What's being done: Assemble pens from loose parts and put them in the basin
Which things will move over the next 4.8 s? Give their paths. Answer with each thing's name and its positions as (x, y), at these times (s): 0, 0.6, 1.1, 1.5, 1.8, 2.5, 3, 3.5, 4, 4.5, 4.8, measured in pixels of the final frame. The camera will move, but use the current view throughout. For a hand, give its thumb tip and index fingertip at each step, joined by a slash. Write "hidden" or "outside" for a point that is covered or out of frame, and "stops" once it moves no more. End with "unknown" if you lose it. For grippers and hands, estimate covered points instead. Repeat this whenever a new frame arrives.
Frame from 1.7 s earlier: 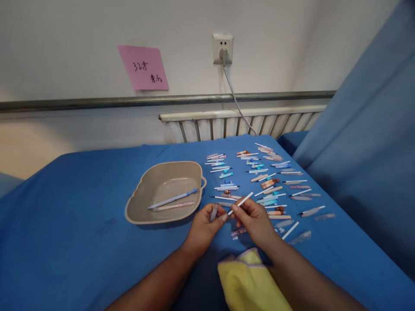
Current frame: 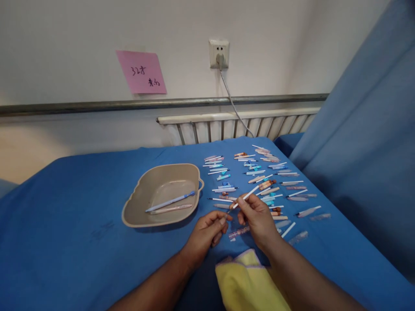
white pen refill: (244, 198) (245, 197) (245, 197) (243, 199) (240, 202) (231, 214) (229, 220) stops
translucent gray pen grip section: hidden (219, 230) hidden hidden hidden (219, 235) (220, 236) (220, 237) (220, 240) (217, 240) (215, 239)
left hand: (229, 219)/(231, 219) (226, 215)/(231, 217) (229, 219)/(233, 220) (230, 221)/(232, 220) (230, 222)/(231, 223) (229, 219)/(235, 224) (229, 218)/(235, 224) (230, 220)/(234, 221) (230, 220)/(232, 226) (231, 221)/(230, 228) (229, 223)/(229, 228)
right hand: (239, 198)/(237, 204) (240, 197)/(237, 203) (240, 197)/(237, 204) (237, 200)/(236, 206) (232, 204)/(233, 210) (241, 199)/(236, 200) (234, 202)/(238, 211) (232, 205)/(237, 211) (229, 208)/(235, 213) stops

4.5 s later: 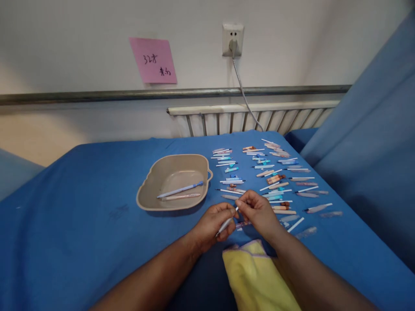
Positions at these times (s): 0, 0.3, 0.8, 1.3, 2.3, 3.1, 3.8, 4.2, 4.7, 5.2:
white pen refill: (235, 211) (235, 210) (230, 202) (230, 201) (233, 202) (236, 209) hidden hidden hidden hidden
translucent gray pen grip section: (224, 226) (222, 226) (219, 220) (218, 219) (220, 219) hidden hidden (226, 219) (229, 214) (226, 215)
pink patterned pen barrel: (244, 224) (244, 224) (244, 224) (245, 221) (247, 193) (251, 199) (246, 200) (246, 201) stops
left hand: (238, 210)/(237, 216) (236, 212)/(236, 216) (230, 204)/(229, 210) (229, 204)/(229, 208) (232, 205)/(231, 210) (237, 211)/(235, 217) (236, 206)/(240, 211) (236, 209)/(240, 210) (241, 217)/(238, 210) (236, 217)/(237, 210)
right hand: (236, 200)/(242, 206) (236, 200)/(241, 205) (247, 215)/(246, 215) (246, 228)/(243, 220) (248, 194)/(248, 197) (248, 197)/(250, 191) (245, 200)/(244, 193) (245, 201)/(245, 196) (247, 203)/(247, 197) (244, 205)/(246, 201)

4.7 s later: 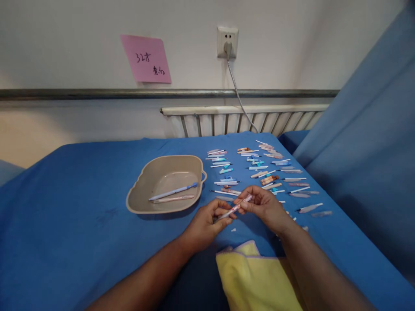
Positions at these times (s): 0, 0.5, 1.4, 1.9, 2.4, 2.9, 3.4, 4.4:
translucent gray pen grip section: (223, 217) (220, 217) (208, 196) (210, 196) (209, 195) (208, 195) (206, 194) (204, 194)
pink patterned pen barrel: (241, 204) (240, 206) (235, 204) (227, 207) (227, 206) (228, 206) (229, 208) (227, 204)
left hand: (235, 220)/(231, 212) (230, 219)/(231, 213) (219, 201)/(215, 196) (221, 201)/(220, 200) (220, 200)/(218, 198) (220, 199)/(217, 197) (217, 198)/(214, 196) (215, 196)/(212, 196)
right hand: (240, 205)/(241, 199) (238, 207)/(240, 203) (232, 210)/(234, 204) (225, 207)/(230, 218) (230, 201)/(231, 215) (231, 199)/(233, 214) (231, 198)/(230, 213) (229, 209)/(227, 211)

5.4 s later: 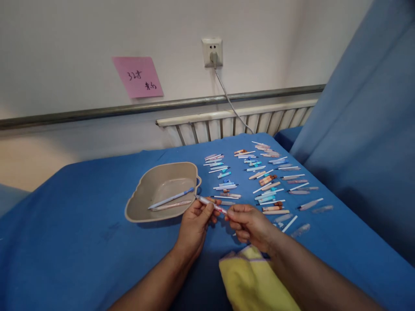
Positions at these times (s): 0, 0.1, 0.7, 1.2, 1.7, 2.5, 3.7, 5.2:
translucent gray pen grip section: (204, 200) (203, 203) (210, 206) (208, 206) (207, 210) (210, 212) (219, 236) (211, 238)
pink patterned pen barrel: (223, 211) (227, 212) (225, 213) (223, 215) (228, 216) (232, 225) (229, 208) (229, 210)
small white pen end cap: (234, 234) (234, 234) (234, 234) (234, 234) (234, 234) (234, 234) (234, 234) (237, 196)
left hand: (215, 204)/(216, 202) (215, 205)/(216, 205) (221, 211)/(220, 205) (217, 208)/(215, 207) (218, 207)/(215, 213) (222, 215)/(221, 213) (229, 216)/(231, 217) (228, 220)/(227, 219)
right hand: (225, 210)/(227, 220) (225, 216)/(226, 211) (225, 211)/(229, 221) (225, 215)/(228, 223) (226, 219)/(226, 221) (223, 214)/(225, 227) (233, 203)/(231, 196) (239, 197)/(237, 197)

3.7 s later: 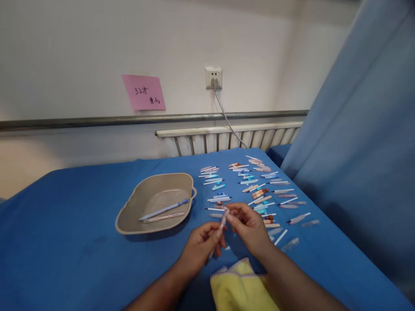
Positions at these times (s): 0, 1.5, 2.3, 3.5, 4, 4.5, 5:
translucent gray pen grip section: (213, 249) (206, 251) (205, 253) hidden hidden hidden hidden
small white pen end cap: (228, 248) (232, 209) (233, 213) hidden hidden hidden (233, 212)
left hand: (224, 228)/(226, 230) (223, 232)/(221, 231) (224, 235)/(223, 234) (224, 240)/(223, 233) (224, 238)/(220, 232) (223, 236)/(220, 230) (225, 235)/(223, 235)
right hand: (228, 215)/(227, 209) (234, 209)/(232, 210) (235, 213)/(229, 212) (236, 219)/(228, 217) (234, 220)/(227, 219) (232, 216)/(229, 216) (236, 210)/(234, 212)

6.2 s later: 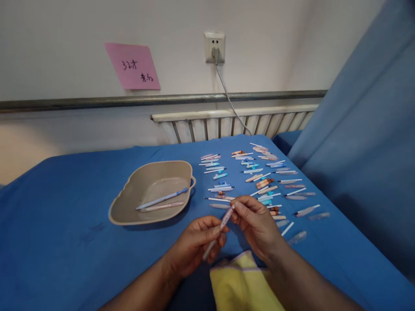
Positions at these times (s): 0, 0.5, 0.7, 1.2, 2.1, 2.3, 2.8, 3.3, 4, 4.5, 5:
translucent gray pen grip section: (209, 250) (211, 250) (211, 251) (210, 254) (204, 258) (203, 256) hidden hidden hidden hidden hidden
pink patterned pen barrel: (226, 218) (226, 219) (228, 219) (227, 222) (218, 232) (218, 233) (219, 229) (218, 226) (215, 220) stops
small white pen end cap: (233, 206) (234, 206) (235, 207) (233, 209) (231, 211) (231, 211) (229, 221) (225, 221) stops
left hand: (222, 227)/(227, 231) (221, 226)/(228, 232) (222, 227)/(229, 234) (222, 228)/(229, 236) (220, 222)/(222, 232) (219, 230)/(221, 233) (221, 232)/(223, 231) (221, 231)/(223, 226) (220, 224)/(221, 219) stops
right hand: (235, 205)/(235, 206) (237, 204)/(235, 206) (237, 204)/(236, 207) (236, 207)/(234, 208) (225, 219)/(226, 222) (232, 209)/(230, 212) (230, 216)/(229, 221) (229, 218)/(224, 222) (232, 219)/(223, 217) (231, 219)/(228, 223) (233, 220)/(228, 224)

